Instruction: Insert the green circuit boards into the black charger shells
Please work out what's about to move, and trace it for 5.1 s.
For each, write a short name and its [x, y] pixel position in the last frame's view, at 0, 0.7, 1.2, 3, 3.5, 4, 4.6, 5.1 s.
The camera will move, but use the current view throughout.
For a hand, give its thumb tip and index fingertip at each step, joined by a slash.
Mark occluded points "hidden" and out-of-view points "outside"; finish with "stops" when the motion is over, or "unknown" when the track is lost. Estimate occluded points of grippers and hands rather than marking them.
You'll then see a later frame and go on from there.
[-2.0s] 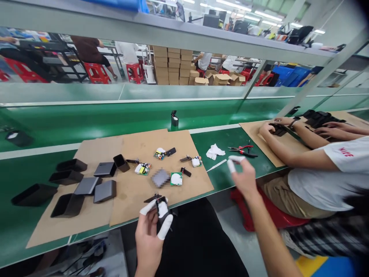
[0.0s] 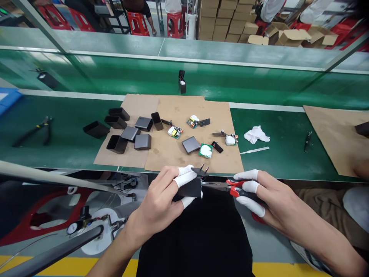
black charger shell: [190, 187] [191, 171] [172, 160] [171, 156] [171, 156] [169, 153] [169, 153] [135, 100]
green circuit board with plug cap: [202, 185] [201, 171] hidden [226, 156] stops
red-and-black pliers: [232, 187] [225, 172] hidden [274, 134] stops
green circuit board with plug cap: [175, 132] [175, 132] [175, 132] [175, 132] [180, 130] [212, 151] [223, 156] [238, 167]
black charger shell: [157, 121] [157, 121] [157, 121] [157, 121] [157, 121] [155, 122] [160, 164] [149, 153]
left hand: [187, 189]/[196, 174] [189, 172]/[194, 166] [174, 163]/[173, 149] [174, 159]/[163, 151] [176, 163]/[161, 151] [158, 127]/[149, 116] [174, 162]/[161, 156] [146, 102]/[137, 94]
right hand: [241, 199]/[238, 195] [229, 178]/[225, 173] unknown

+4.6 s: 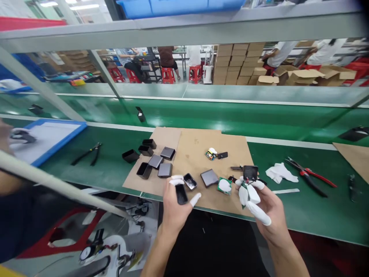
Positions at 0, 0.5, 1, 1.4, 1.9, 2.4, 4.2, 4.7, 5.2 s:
black charger shell: [190, 182] [166, 134] [167, 140] stops
green circuit board with plug cap: [247, 195] [264, 210] [252, 208] [246, 230] [260, 239] [258, 244] [228, 247] [225, 243] [224, 237]
black charger shell: [181, 194] [174, 182] [166, 168] [212, 228] [217, 228] [213, 236] [211, 235] [211, 233] [214, 232]
left hand: [195, 194]/[184, 186] [175, 136]/[169, 130] [179, 165]/[165, 154] [238, 263]/[208, 214] [240, 262]/[212, 205] [204, 237]/[211, 216] [206, 231]/[218, 219] [208, 229]/[218, 214] [205, 226]/[223, 208]
right hand: [244, 202]/[249, 183] [264, 224]/[270, 201] [251, 215]/[256, 197] [254, 260]/[245, 206] [275, 272]/[258, 216] outside/[257, 216] outside/[232, 226] [225, 267]/[225, 224] [220, 268]/[222, 213]

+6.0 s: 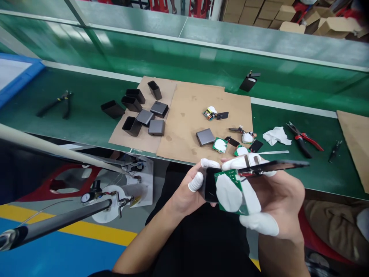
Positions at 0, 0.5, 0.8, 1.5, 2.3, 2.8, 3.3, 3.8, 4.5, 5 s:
green circuit board with plug cap: [232, 192] [223, 191] [220, 191] [217, 189] [217, 188] [216, 179] [216, 172] hidden hidden hidden
black charger shell: [210, 185] [207, 187] [205, 185] [205, 184] [207, 184] [212, 178] [213, 174] [210, 171] [216, 170] [206, 161]
left hand: [199, 172]/[215, 170] [202, 176]/[218, 174] [203, 176]/[217, 174] [200, 176]/[217, 170] [201, 177]/[216, 168] [203, 177]/[212, 158] [213, 191]/[211, 173] [212, 176]/[198, 160] [219, 181]/[207, 164] [203, 171]/[193, 158]
right hand: [239, 227]/[251, 168] [226, 221]/[239, 171] [219, 221]/[233, 175] [218, 216]/[230, 172] [212, 201]/[217, 168] [210, 193]/[226, 159] [206, 184]/[222, 161] [223, 179]/[225, 159] [226, 162]/[225, 155] [214, 159]/[213, 151]

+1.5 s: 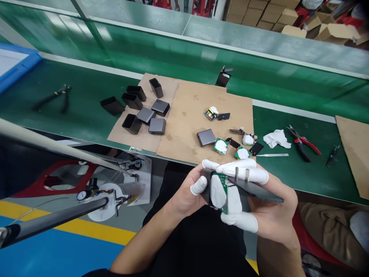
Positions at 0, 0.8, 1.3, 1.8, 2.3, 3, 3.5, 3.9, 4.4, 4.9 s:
green circuit board with plug cap: [221, 192] [220, 191] [219, 181] [218, 174] hidden hidden hidden hidden hidden [186, 138]
black charger shell: [206, 186] [208, 185] [214, 180] [215, 176] [212, 172] [218, 172] [208, 163] [202, 160] [188, 150] [187, 143]
left hand: [203, 178]/[218, 172] [204, 179]/[218, 170] [206, 179]/[214, 160] [214, 193]/[214, 176] [214, 178]/[199, 161] [222, 183]/[208, 166] [206, 173]/[195, 158] [204, 170]/[192, 155] [190, 160]/[182, 147] [177, 158]/[168, 142]
right hand: [220, 220]/[235, 175] [213, 203]/[221, 170] [211, 195]/[229, 162] [207, 186]/[224, 163] [225, 182]/[227, 161] [229, 164]/[227, 157] [217, 160]/[215, 152] [209, 163]/[213, 149] [194, 161]/[201, 141] [190, 158]/[187, 145]

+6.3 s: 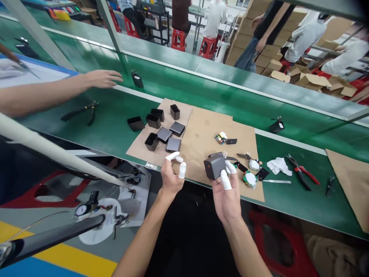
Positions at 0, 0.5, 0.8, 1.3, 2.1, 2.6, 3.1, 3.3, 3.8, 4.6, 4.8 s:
green circuit board with plug cap: hidden hidden hidden hidden [204, 155] [229, 130] [254, 106] [263, 96] stops
black charger shell: [215, 166] [218, 169] [203, 167] [210, 164] [218, 154] [252, 118] [259, 104] [260, 99] stops
green circuit board with plug cap: [221, 138] [221, 138] [221, 138] [221, 138] [221, 138] [221, 138] [221, 138] [218, 138] [211, 151] [217, 184] [226, 182]
left hand: [182, 163]/[178, 154] [182, 163]/[179, 154] [182, 163]/[179, 155] [181, 162]/[179, 154] [179, 161]/[179, 152] [185, 162]/[185, 154] [189, 168]/[190, 157] [189, 166]/[191, 159] [207, 148]/[210, 146] [231, 198]/[213, 170] [218, 191]/[204, 165]
right hand: [221, 174]/[222, 160] [224, 175]/[223, 162] [206, 175]/[209, 164] [205, 174]/[203, 165] [200, 166]/[201, 155] [232, 146]/[232, 135] [257, 110]/[259, 111] [227, 132]/[232, 128] [219, 152]/[214, 139] [237, 203]/[218, 170] [236, 196]/[229, 168]

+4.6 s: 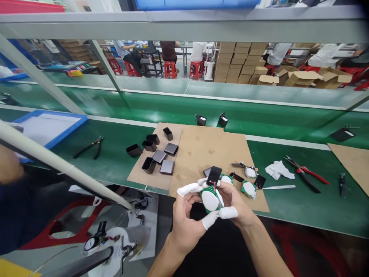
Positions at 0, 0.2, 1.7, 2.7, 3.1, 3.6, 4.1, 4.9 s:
green circuit board with plug cap: [211, 200] [220, 196] [246, 226] [234, 220] [231, 218] [228, 214] [229, 217] [236, 223]
black charger shell: [167, 167] [167, 167] [223, 217] [219, 213] [217, 213] [219, 212] [219, 215] [220, 217]
left hand: [220, 213]/[199, 187] [208, 207]/[192, 183] [224, 233]/[220, 196] [225, 230]/[221, 197] [225, 230]/[220, 198] [231, 237]/[219, 196] [231, 241]/[220, 199] [227, 235]/[222, 198]
right hand: [219, 219]/[205, 186] [222, 211]/[217, 182] [253, 256]/[253, 205] [236, 248]/[238, 201] [228, 241]/[235, 204] [223, 243]/[234, 198] [224, 236]/[228, 202] [236, 248]/[240, 206]

